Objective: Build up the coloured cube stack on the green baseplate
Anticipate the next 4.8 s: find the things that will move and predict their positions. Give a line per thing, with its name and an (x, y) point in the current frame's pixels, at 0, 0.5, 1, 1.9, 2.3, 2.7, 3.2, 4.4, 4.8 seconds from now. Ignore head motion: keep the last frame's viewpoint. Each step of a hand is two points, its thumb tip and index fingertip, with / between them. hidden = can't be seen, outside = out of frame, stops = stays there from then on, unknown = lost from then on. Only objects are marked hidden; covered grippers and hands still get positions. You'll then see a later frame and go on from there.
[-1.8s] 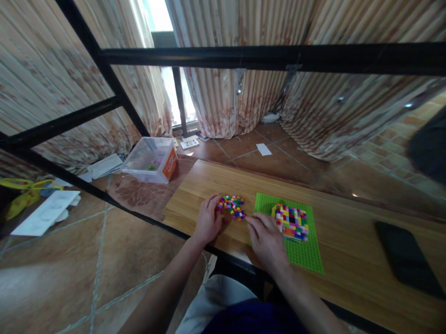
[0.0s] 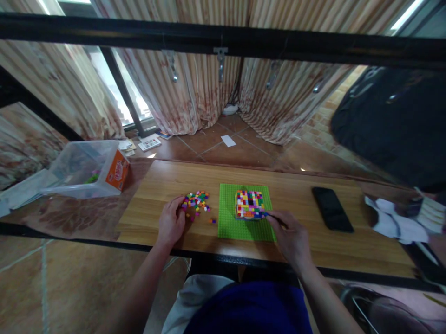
light purple cube: hidden hidden hidden hidden hidden hidden (197, 213) (187, 211) (193, 212)
left hand: (182, 209)/(186, 200) (184, 207)/(186, 200) (184, 207)/(186, 201) (181, 209)/(188, 201) (182, 210)/(189, 205) (183, 212)/(188, 209) (181, 212)/(188, 208) (189, 210)/(191, 215) (189, 211)/(191, 216)
right hand: (269, 217)/(264, 214) (262, 214)/(261, 212) (262, 214)/(264, 207) (237, 224)/(236, 221) (196, 207)/(191, 208) (201, 211)/(195, 214) (197, 212)/(193, 211) (189, 205)/(185, 209) (194, 206)/(191, 211)

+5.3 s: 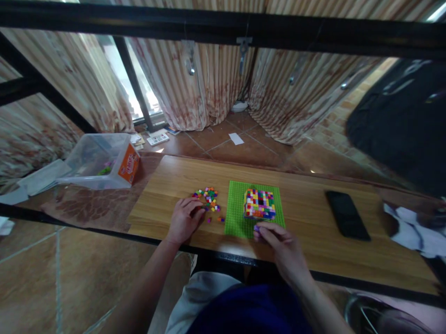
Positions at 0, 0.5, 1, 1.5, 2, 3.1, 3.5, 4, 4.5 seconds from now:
light purple cube: (256, 228) (269, 212) (269, 212) (270, 208) hidden hidden hidden hidden hidden
light purple cube: hidden hidden hidden hidden hidden (196, 208) (195, 217) (265, 229) (264, 211)
left hand: (203, 210)/(204, 207) (202, 208)/(203, 206) (202, 208)/(202, 207) (202, 208)/(202, 207) (191, 213)/(198, 203) (195, 206)/(197, 211) (195, 207)/(196, 213) (199, 207)/(199, 209) (199, 207)/(199, 208)
right hand: (260, 229)/(258, 227) (270, 215)/(268, 210) (269, 211)/(271, 207) (269, 211)/(272, 207) (238, 219)/(233, 215) (195, 210)/(194, 202) (195, 219)/(189, 214) (266, 233)/(263, 229) (268, 214)/(264, 212)

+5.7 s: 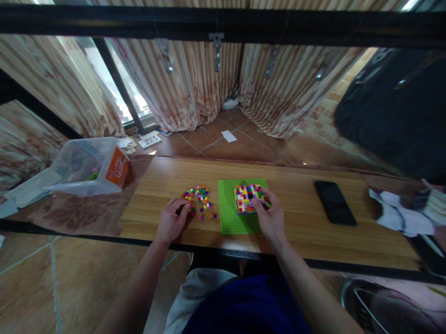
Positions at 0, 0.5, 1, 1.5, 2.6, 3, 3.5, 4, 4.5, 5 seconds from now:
purple cube: hidden hidden hidden hidden (212, 248) (204, 245) (198, 232) (244, 211) (247, 207) (246, 206)
white cube: hidden hidden hidden hidden (216, 246) (208, 242) (208, 215) hidden hidden hidden
left hand: (189, 205)/(191, 207) (190, 206)/(191, 207) (189, 199)/(193, 196) (200, 200)/(203, 201) (219, 251)/(214, 250) (208, 246)/(205, 245) (199, 232)/(198, 230) (243, 213)/(246, 212) (244, 208)/(246, 207) (244, 209)/(247, 208)
right hand: (254, 199)/(260, 190) (253, 201)/(257, 190) (264, 204)/(265, 196) (270, 213)/(269, 208) (214, 248)/(214, 249) (207, 239)/(206, 244) (210, 218)/(205, 219) (257, 224)/(252, 222) (266, 213)/(262, 212) (252, 202)/(257, 191)

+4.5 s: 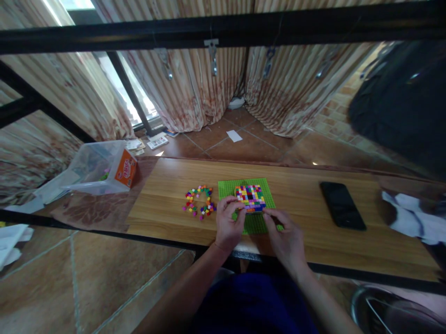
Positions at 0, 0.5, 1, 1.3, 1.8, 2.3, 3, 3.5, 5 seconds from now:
left hand: (244, 209)/(245, 208) (244, 210)/(246, 209) (245, 212)/(249, 209) (238, 216)/(242, 206) (189, 210)/(194, 206) (188, 212)/(194, 205) (189, 206)/(196, 205) (203, 214)/(208, 210) (190, 197)/(191, 190)
right hand: (265, 215)/(261, 213) (251, 203)/(257, 192) (250, 203)/(255, 193) (257, 202)/(259, 193) (279, 216)/(278, 212) (275, 217)/(273, 215) stops

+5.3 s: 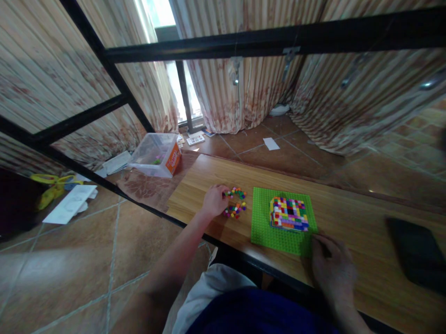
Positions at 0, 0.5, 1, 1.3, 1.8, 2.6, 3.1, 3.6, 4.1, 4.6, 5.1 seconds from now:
lime green cube: hidden hidden (233, 195) (235, 200) (270, 263) (267, 297) (282, 219) (277, 215) (279, 215) hidden hidden
left hand: (223, 197)/(231, 196) (225, 199)/(232, 196) (235, 197)/(238, 197) (239, 198)/(238, 197) (272, 262)/(267, 257) (262, 298)/(267, 285) (234, 201)/(238, 204) (251, 214)/(256, 211) (277, 216)/(277, 221) (279, 214)/(274, 219) (277, 212)/(274, 207)
right hand: (315, 241)/(312, 238) (315, 241)/(312, 238) (315, 240)/(310, 237) (315, 239)/(310, 237) (280, 260)/(274, 246) (266, 292)/(255, 284) (288, 227)/(282, 223) (284, 221)/(280, 217) (294, 220)/(290, 216) (308, 217)/(302, 208) (307, 218)/(300, 209)

